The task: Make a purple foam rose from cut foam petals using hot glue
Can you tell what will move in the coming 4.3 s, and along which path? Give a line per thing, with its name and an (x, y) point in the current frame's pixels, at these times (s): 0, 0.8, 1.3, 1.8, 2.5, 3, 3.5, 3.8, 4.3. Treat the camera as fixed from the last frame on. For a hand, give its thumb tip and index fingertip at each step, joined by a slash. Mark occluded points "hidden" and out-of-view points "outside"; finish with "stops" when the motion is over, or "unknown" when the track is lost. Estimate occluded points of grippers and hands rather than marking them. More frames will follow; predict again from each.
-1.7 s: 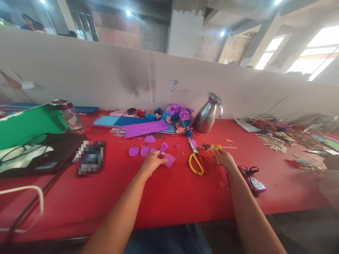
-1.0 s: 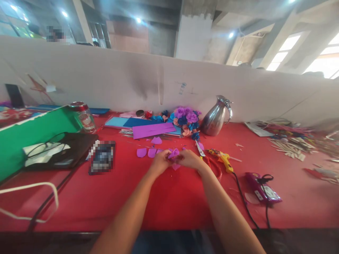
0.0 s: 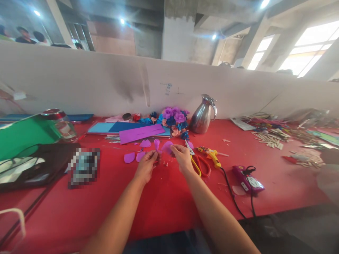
purple foam petal: (167, 147) (164, 149) (163, 149) stops
right hand: (171, 146)/(168, 148) (166, 147)/(163, 149) (165, 147)/(161, 150) (165, 148)/(161, 150) (164, 149)/(161, 150) (165, 148)/(162, 150) (168, 152)/(164, 150) (166, 154)/(162, 150) (163, 153)/(162, 152)

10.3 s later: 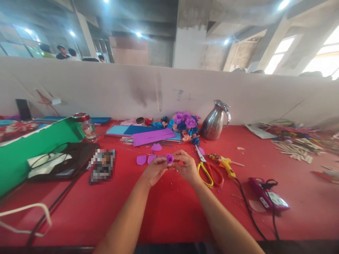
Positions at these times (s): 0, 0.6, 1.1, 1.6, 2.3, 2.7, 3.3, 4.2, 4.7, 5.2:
purple foam rosebud: (169, 159) (172, 152) (170, 151) (155, 146) (174, 153) (173, 155) (173, 156) (171, 155) (166, 152) (170, 153)
left hand: (170, 163)/(170, 162) (171, 161)/(171, 162) (170, 158)/(169, 160) (160, 152)/(157, 154) (172, 160)/(171, 162) (172, 160)/(171, 162) (172, 161)/(172, 161) (171, 161)/(171, 161) (166, 156)/(166, 155) (168, 157)/(170, 156)
right hand: (169, 163)/(169, 162) (171, 161)/(171, 159) (171, 159)/(170, 158) (183, 152)/(181, 156) (169, 160)/(168, 158) (169, 160)/(169, 160) (169, 161)/(169, 160) (169, 161)/(168, 160) (176, 156)/(174, 155) (170, 160)/(169, 156)

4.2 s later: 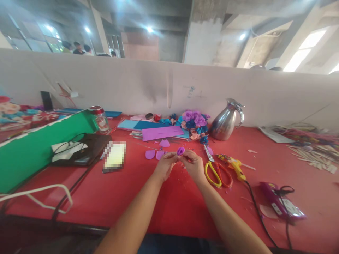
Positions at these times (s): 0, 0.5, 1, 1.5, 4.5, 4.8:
left hand: (180, 156)/(180, 157) (176, 151)/(175, 151) (178, 152)/(179, 152) (181, 155)/(181, 156) (175, 154)/(174, 154) (176, 155)/(174, 156)
right hand: (178, 156)/(177, 156) (186, 152)/(183, 151) (179, 156)/(179, 151) (180, 154)/(179, 155) unknown

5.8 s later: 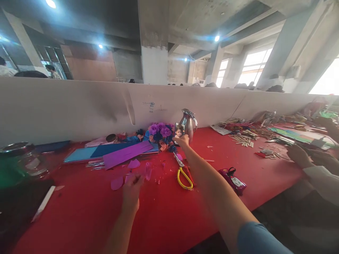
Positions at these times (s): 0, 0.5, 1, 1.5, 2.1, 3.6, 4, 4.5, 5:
purple foam rosebud: (148, 171) (149, 169) (149, 168) (144, 165) (144, 167) (144, 170) (144, 171) (142, 172) (128, 166)
left hand: (145, 175)/(143, 178) (146, 174)/(145, 178) (146, 175)/(145, 178) (143, 174)/(141, 177) (145, 175)/(143, 175) (144, 177)/(144, 177) (144, 178)/(144, 177) (143, 178)/(143, 177) (132, 173)/(128, 173)

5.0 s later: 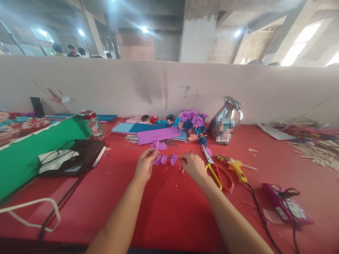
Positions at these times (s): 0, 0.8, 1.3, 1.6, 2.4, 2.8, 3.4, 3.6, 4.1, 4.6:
purple foam rosebud: (156, 145) (155, 146) (149, 149) (153, 144) (155, 142) (154, 142) (156, 145) (158, 144) stops
yellow hot glue gun: (235, 167) (235, 167) (235, 167) (235, 167) (233, 164) (215, 159) (180, 149) (178, 150) stops
right hand: (183, 162)/(179, 161) (176, 165)/(172, 159) (164, 168)/(161, 164) (171, 163)/(168, 164) (237, 168)/(241, 168) unknown

